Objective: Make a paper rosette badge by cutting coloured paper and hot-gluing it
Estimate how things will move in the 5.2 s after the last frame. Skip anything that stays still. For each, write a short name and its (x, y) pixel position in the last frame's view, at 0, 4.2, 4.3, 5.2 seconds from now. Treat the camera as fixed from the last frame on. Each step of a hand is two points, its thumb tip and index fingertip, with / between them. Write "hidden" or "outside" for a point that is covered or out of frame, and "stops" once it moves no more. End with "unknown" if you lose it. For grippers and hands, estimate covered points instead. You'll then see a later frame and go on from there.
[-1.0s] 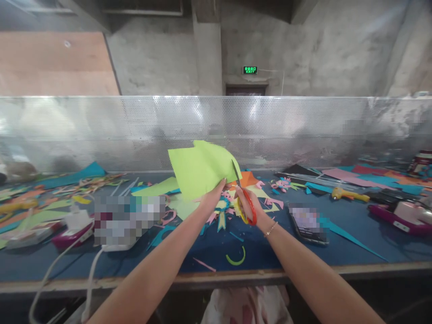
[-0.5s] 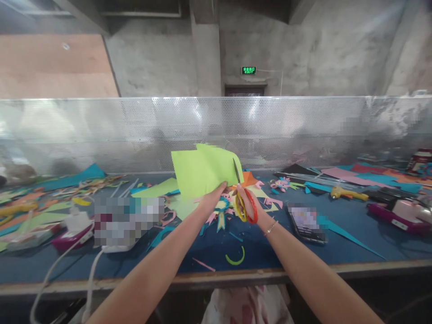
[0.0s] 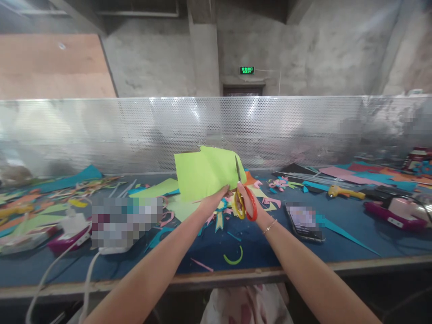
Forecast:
lime green paper sheet: (208, 173) hidden (169, 134) (192, 141)
lime green paper strip: hidden hidden (201, 158) (223, 170)
right hand: (238, 183)/(238, 198) (233, 199)/(233, 197) (234, 197)/(233, 197) (241, 187)/(235, 187)

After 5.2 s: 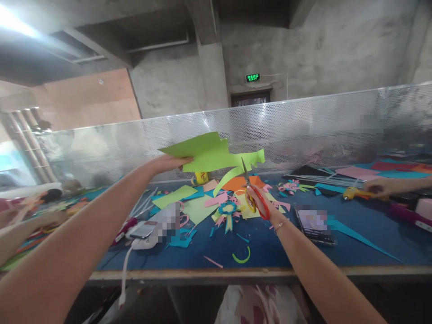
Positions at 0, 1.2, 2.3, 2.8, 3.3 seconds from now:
lime green paper sheet: (201, 151) (230, 161) (237, 177) (244, 189) (244, 189)
lime green paper strip: (229, 176) (252, 173) (257, 167) (241, 174) (230, 192)
red and yellow scissors: (253, 193) (264, 191) (265, 192) (264, 195) (264, 197)
left hand: (194, 161)/(190, 164) (233, 185)/(226, 187) (253, 174)/(256, 172) (243, 169)/(244, 167) (226, 179)/(225, 178)
right hand: (246, 190)/(241, 190) (257, 185)/(259, 189) (260, 180)/(256, 190) unknown

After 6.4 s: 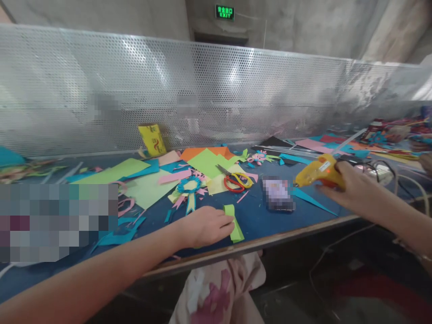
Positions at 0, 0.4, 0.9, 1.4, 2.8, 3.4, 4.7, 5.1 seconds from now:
yellow hot glue gun: (320, 171) (270, 210) (270, 208) (267, 211) hidden (307, 180) (307, 179) (295, 188)
left hand: (227, 229)/(229, 230) (231, 225)/(235, 224) (233, 224)/(234, 223) (234, 225)/(236, 225) (236, 232)/(241, 230) (233, 239)/(242, 229) (232, 241)/(243, 238) (232, 244)/(240, 241)
right hand: (316, 186)/(331, 177) (280, 221)/(283, 210) (279, 221)/(282, 209) (279, 224)/(280, 215) unknown

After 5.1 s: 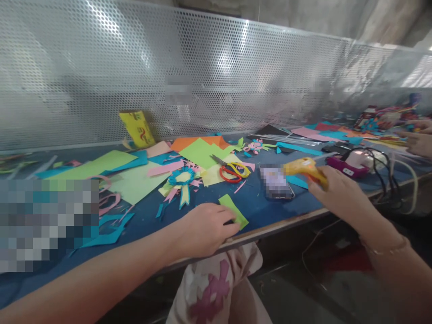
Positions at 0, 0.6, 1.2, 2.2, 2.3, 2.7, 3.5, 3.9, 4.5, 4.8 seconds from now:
lime green paper strip: (234, 211) (233, 211) (233, 211) (233, 211) (233, 210) (220, 196) (183, 164) (180, 166) (184, 164) (193, 155)
yellow hot glue gun: (293, 177) (267, 200) (268, 201) (276, 199) (292, 187) (314, 166) (319, 176) stops
left hand: (230, 236)/(238, 232) (223, 232)/(239, 232) (225, 232)/(240, 234) (220, 205)/(240, 196) (218, 199)/(235, 194) (207, 185)/(224, 180) (172, 157)/(188, 148) (174, 155)/(188, 145) (176, 158)/(184, 143) (178, 158)/(177, 143)

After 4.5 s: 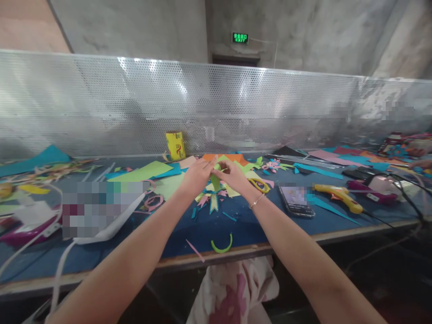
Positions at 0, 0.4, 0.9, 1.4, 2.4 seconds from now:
lime green paper strip: (217, 175) (223, 169) (238, 169) stops
left hand: (211, 170)/(218, 159) (213, 170)/(213, 158) (224, 191)/(211, 180) (224, 190)/(222, 180) unknown
right hand: (211, 172)/(216, 169) (227, 166)/(226, 161) (242, 167)/(238, 161) (246, 164)/(242, 156) (243, 169)/(239, 162)

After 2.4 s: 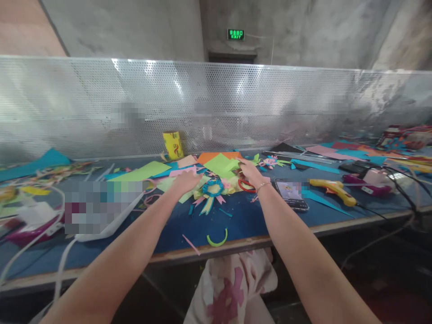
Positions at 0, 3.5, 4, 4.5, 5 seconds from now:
lime green paper strip: (237, 167) (233, 163) (232, 162) (230, 162) (227, 163)
right hand: (239, 166)/(235, 159) (233, 160)/(234, 158) (232, 160)/(232, 158) (228, 162)/(228, 161) (225, 164)/(227, 167)

